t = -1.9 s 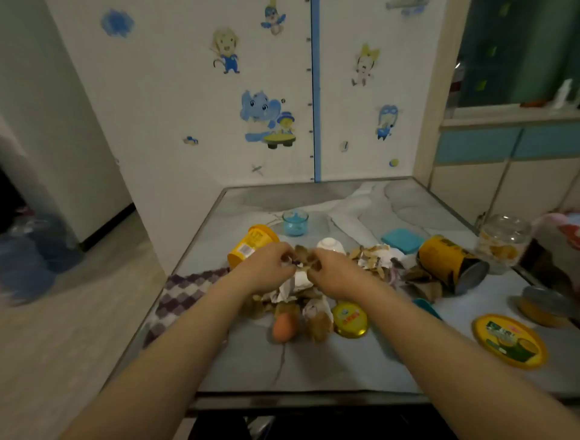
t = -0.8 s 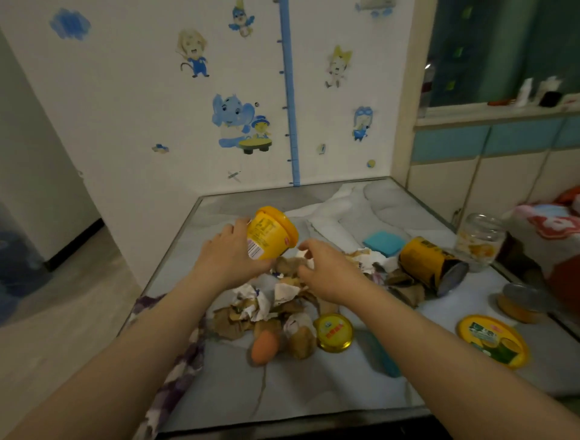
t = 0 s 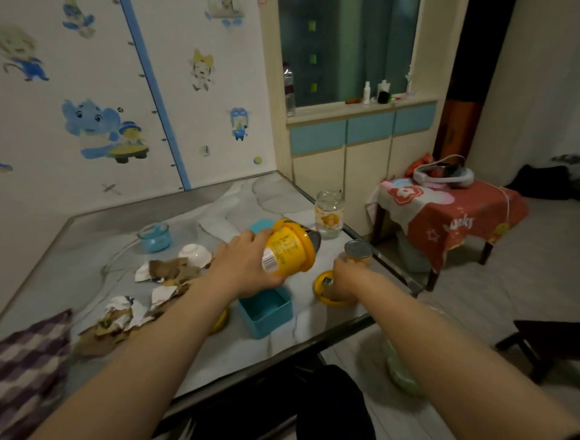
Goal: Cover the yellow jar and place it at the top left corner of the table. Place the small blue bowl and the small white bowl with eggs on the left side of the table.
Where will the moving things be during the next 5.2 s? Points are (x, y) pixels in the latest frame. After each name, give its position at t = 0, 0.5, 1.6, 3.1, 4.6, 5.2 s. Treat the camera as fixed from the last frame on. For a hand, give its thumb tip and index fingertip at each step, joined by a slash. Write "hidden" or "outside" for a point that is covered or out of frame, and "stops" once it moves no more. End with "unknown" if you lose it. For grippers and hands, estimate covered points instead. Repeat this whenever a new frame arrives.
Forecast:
yellow plastic tub: (287, 251) (281, 249) (163, 227) (44, 277) (36, 274) (28, 275)
yellow plastic lid with green label: (328, 289) (323, 273) (175, 194) (29, 250) (20, 253) (14, 256)
left hand: (289, 275)/(273, 227) (282, 273)/(268, 225) (160, 235)/(162, 209) (2, 247)/(18, 256) (1, 245)/(3, 243) (123, 259)/(126, 255)
right hand: (326, 287)/(339, 262) (314, 278)/(332, 256) (167, 179)/(163, 181) (15, 244)/(27, 252) (68, 243)/(87, 251) (133, 246)/(146, 214)

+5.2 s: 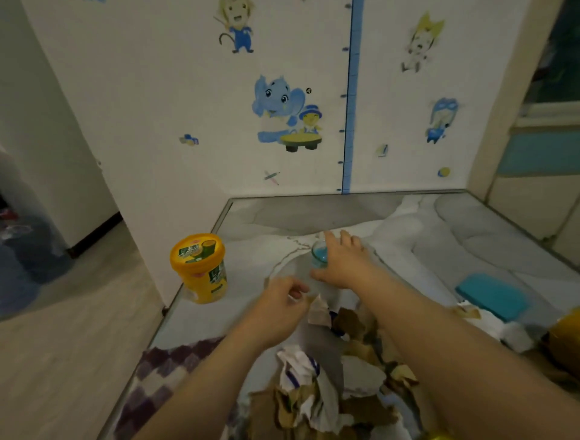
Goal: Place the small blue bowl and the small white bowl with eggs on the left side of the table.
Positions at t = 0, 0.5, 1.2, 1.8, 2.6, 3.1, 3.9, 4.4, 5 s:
small blue glass bowl: (322, 253) (292, 247) (242, 275) stops
small white bowl: (390, 311) (390, 311) (390, 311) (390, 311) (377, 285) (356, 355) (376, 370) (360, 325) (316, 268)
brown egg: outside outside outside outside outside outside (331, 399) (355, 334) (310, 274)
left hand: (307, 294)/(308, 286) (281, 300)/(284, 293) (238, 318)/(245, 320) (313, 309)/(318, 315) (356, 332)/(358, 327) outside/(349, 419) (354, 422)/(333, 369) (370, 338)/(350, 294) (329, 296)/(313, 240)
right hand: (310, 271)/(327, 228) (281, 261)/(299, 227) (226, 295)/(245, 247) (341, 295)/(352, 264) (382, 301)/(380, 258) (362, 392)/(349, 319) (369, 375)/(358, 344) (370, 284)/(331, 316) (342, 255)/(332, 267)

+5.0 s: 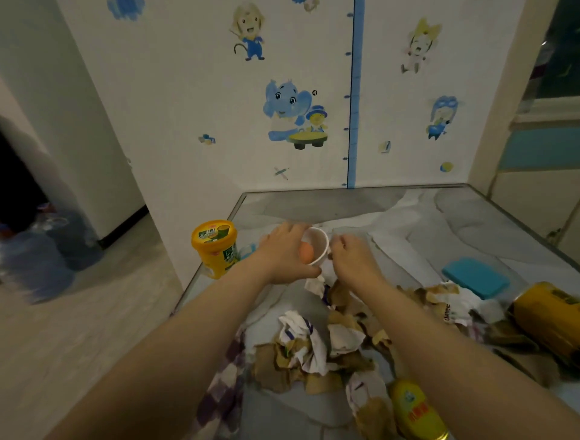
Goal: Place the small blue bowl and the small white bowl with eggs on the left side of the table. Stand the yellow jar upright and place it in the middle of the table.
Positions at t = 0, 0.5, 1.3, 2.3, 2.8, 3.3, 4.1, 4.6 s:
small white bowl: (312, 247) (304, 256) (308, 262) (302, 271) stops
brown egg: (306, 251) (300, 260) hidden (298, 268) stops
open yellow tin can: (549, 318) (549, 318) (549, 318) (549, 318) (541, 310) (538, 293) (401, 299) (413, 290)
left hand: (321, 270)/(310, 224) (311, 273)/(303, 238) (316, 284)/(301, 240) (487, 383)/(466, 335) (458, 416)/(443, 351) (433, 409)/(415, 347) (381, 318)/(352, 286) (426, 315)/(404, 308)
right hand: (334, 236)/(327, 246) (310, 281)/(307, 285) (340, 271)/(323, 269) (497, 321)/(491, 292) (553, 354)/outside (544, 332)/outside (412, 356)/(424, 264) (413, 344)/(435, 256)

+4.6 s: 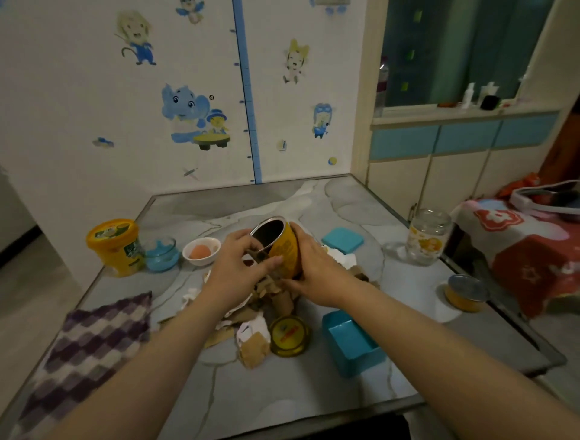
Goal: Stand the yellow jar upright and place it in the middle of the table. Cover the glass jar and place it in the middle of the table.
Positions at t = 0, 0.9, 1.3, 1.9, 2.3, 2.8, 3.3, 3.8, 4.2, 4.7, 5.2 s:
open yellow tin can: (277, 248) (239, 232) stops
gold metal jar lid: (289, 337) (289, 337) (289, 337) (289, 337) (289, 337) (289, 337) (289, 337) (295, 335) (291, 308) (341, 262) (392, 243)
left hand: (280, 260)/(266, 258) (245, 231)/(230, 226) (246, 238)/(232, 233) (217, 243)/(212, 231) (230, 331)/(221, 323) (220, 347)/(218, 344) (273, 360)/(275, 309) (309, 346)/(300, 311) (310, 327)/(306, 287) (360, 269)/(347, 245) (409, 244)/(396, 230)
right hand: (273, 282)/(286, 219) (299, 258)/(298, 240) (299, 261)/(296, 251) (323, 262)/(321, 249) (289, 275)/(289, 260) (268, 302)/(266, 294) (299, 319)/(299, 290) (354, 276)/(351, 265) (379, 244)/(382, 212) (408, 229)/(430, 194) (417, 230)/(453, 194)

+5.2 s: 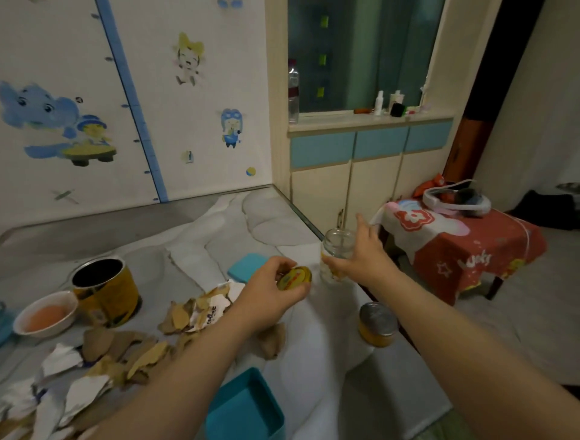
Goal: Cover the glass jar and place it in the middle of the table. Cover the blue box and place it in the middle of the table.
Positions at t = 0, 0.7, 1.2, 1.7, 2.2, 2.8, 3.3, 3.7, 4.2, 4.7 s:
gold metal jar lid: (294, 279) (246, 242) (165, 245) (140, 255) (103, 275) (163, 226) (147, 251) stops
clear glass jar with fruit label: (338, 255) (301, 237) (191, 268) (166, 274) (141, 287) (168, 250) (152, 271) stops
square blue lid: (248, 268) (248, 268) (248, 268) (248, 268) (248, 268) (248, 268) (248, 268) (248, 268) (242, 265) (242, 256)
left hand: (309, 282)/(298, 263) (255, 243)/(244, 229) (183, 242)/(165, 217) (156, 254)/(144, 232) (118, 286)/(134, 249) (102, 262)/(107, 245) (100, 288)/(116, 284) (110, 294)/(125, 288) (183, 302)/(193, 294) (226, 370)/(223, 320)
right hand: (323, 257)/(359, 212) (284, 252)/(308, 208) (175, 300)/(185, 221) (129, 312)/(163, 216) (97, 330)/(102, 250) (135, 254)/(176, 223) (124, 284)/(160, 248) (134, 290)/(183, 240) (235, 273)/(258, 251) (232, 268)/(257, 243)

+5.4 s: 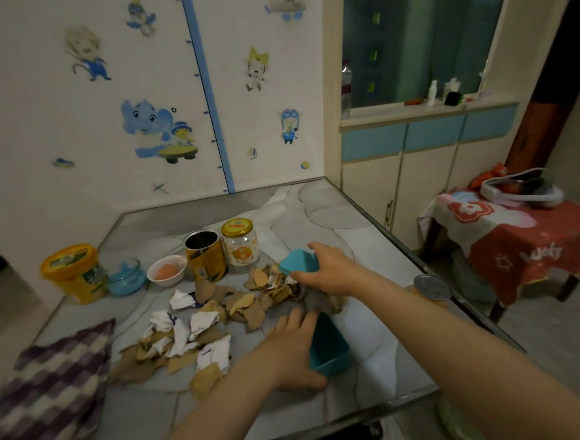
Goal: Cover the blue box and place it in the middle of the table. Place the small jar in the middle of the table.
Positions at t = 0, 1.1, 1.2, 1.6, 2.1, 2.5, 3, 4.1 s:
square blue box: (328, 346) (286, 292) (287, 291) (283, 260) (290, 234) (280, 245) (279, 253) (279, 253)
square blue lid: (299, 263) (280, 278) (282, 277) (281, 249) (289, 227) (279, 237) (278, 244) (278, 244)
small yellow jar with gray top: (430, 290) (430, 290) (430, 290) hidden hidden hidden hidden (410, 286)
left hand: (330, 380)/(323, 307) (291, 279)/(281, 259) (290, 278)/(287, 262) (281, 235)/(279, 233) (268, 266)/(274, 264) (272, 276)/(279, 274) (275, 284)/(283, 282) (354, 312)/(360, 304)
right hand: (290, 275)/(308, 243) (271, 258)/(264, 271) (272, 252)/(268, 270) (284, 251)/(284, 239) (290, 248)/(298, 211) (283, 253)/(286, 224) (304, 250)/(311, 216) (400, 288)/(403, 272)

